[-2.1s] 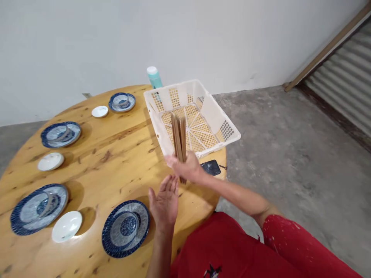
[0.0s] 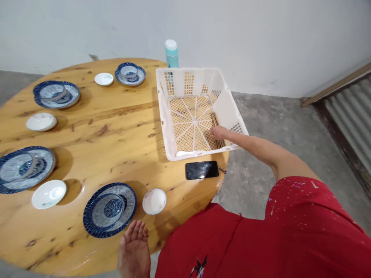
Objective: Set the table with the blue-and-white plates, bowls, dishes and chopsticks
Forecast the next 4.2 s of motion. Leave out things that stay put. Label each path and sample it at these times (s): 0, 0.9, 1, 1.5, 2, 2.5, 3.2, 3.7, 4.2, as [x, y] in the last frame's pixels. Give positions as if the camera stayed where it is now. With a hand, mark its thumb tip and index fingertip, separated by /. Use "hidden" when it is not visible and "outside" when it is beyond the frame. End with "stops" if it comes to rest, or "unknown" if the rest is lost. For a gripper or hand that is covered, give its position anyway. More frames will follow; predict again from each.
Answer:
left hand: [122, 232]/[134, 223] [136, 233]/[145, 226] [136, 237]/[145, 228] [114, 277]/[127, 263] outside outside unknown
right hand: [213, 135]/[213, 135] [227, 145]/[217, 132] [203, 167]/[197, 162] [178, 222]/[176, 218] outside outside outside outside outside

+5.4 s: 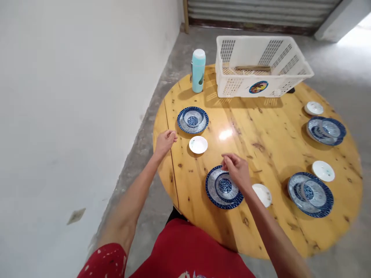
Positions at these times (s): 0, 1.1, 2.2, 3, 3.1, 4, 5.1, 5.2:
blue-and-white bowl: [192, 119] [224, 133] [228, 184] [229, 197] [235, 208] [261, 269] [359, 237] [342, 208]
blue-and-white bowl: [225, 185] [225, 185] hidden [230, 200] [236, 211] hidden hidden hidden
left hand: [176, 133]/[177, 136] [214, 128]/[209, 131] [221, 177]/[221, 171] [228, 195]/[227, 189] [233, 204]/[232, 196] unknown
right hand: [225, 157]/[222, 158] [234, 141]/[230, 148] [240, 195]/[244, 189] [244, 213]/[240, 210] [251, 224]/[246, 219] outside outside outside/[365, 225]

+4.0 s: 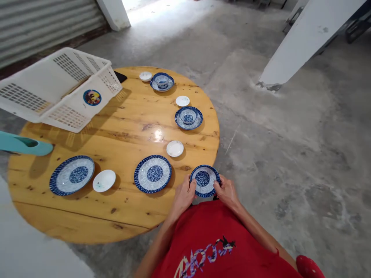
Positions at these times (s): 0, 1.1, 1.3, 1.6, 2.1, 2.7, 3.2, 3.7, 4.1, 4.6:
blue-and-white bowl: [204, 181] [209, 110] [196, 107] [188, 110] [186, 112] [188, 112] [216, 89] [231, 70] [212, 63] [176, 55]
blue-and-white bowl: [188, 117] [188, 117] [188, 117] [189, 117] [189, 117] [189, 117] [215, 95] hidden hidden hidden
right hand: [215, 181]/[213, 185] [215, 110]/[217, 113] [203, 106]/[203, 109] [195, 108]/[195, 110] [192, 110]/[188, 108] [194, 112]/[192, 113] [220, 90]/[218, 93] [233, 73]/[232, 76] [214, 65]/[213, 69] [179, 57]/[179, 60]

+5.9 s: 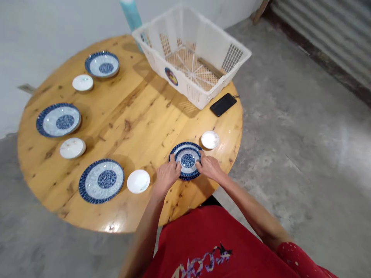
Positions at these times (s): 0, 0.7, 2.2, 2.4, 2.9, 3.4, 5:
blue-and-white bowl: [188, 162] [191, 168] [273, 156] [269, 153] [252, 103] [214, 36] [182, 63]
blue-and-white bowl: hidden [191, 170] [271, 159] [268, 155] hidden hidden hidden
left hand: [178, 162]/[173, 156] [187, 167]/[183, 161] unknown
right hand: [197, 161]/[201, 151] [204, 169]/[199, 157] [289, 157]/[276, 148] [282, 151]/[269, 143] [268, 100]/[259, 99] [225, 37]/[220, 45] [189, 62]/[186, 63]

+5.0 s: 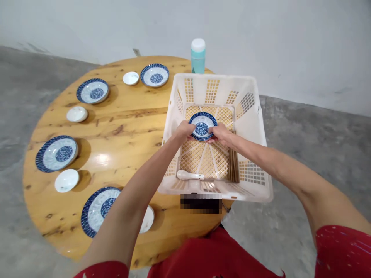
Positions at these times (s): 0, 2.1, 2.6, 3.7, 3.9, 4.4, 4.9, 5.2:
blue-and-white bowl: [202, 126] [197, 104] stops
right hand: [207, 133]/[205, 130] [233, 212]/[233, 191] outside outside outside outside outside outside

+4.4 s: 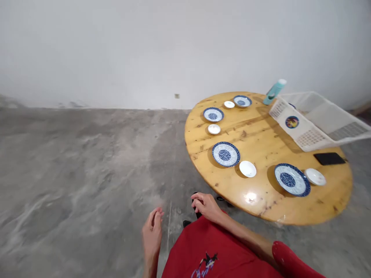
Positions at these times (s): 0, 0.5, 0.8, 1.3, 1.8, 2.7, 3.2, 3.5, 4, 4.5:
blue-and-white plate: [242, 101] [242, 101] [242, 101] [242, 101] [242, 101] [242, 101] [242, 101] [242, 100] [225, 101] [210, 112]
left hand: [159, 211]/[161, 209] [145, 151]/[146, 155] [129, 142]/[130, 148] [139, 105]/[141, 110] [169, 98]/[171, 104] [224, 89]/[222, 91] [236, 96]/[235, 96] [236, 95]/[235, 95] [223, 93]/[222, 94] [213, 104]/[211, 104]
right hand: [196, 202]/[190, 201] [168, 147]/[164, 146] [161, 128]/[158, 127] [158, 110]/[157, 110] [171, 105]/[170, 105] [206, 96]/[205, 100] [208, 94]/[208, 97] [208, 98]/[209, 100] [212, 100]/[211, 106] [204, 112]/[201, 112]

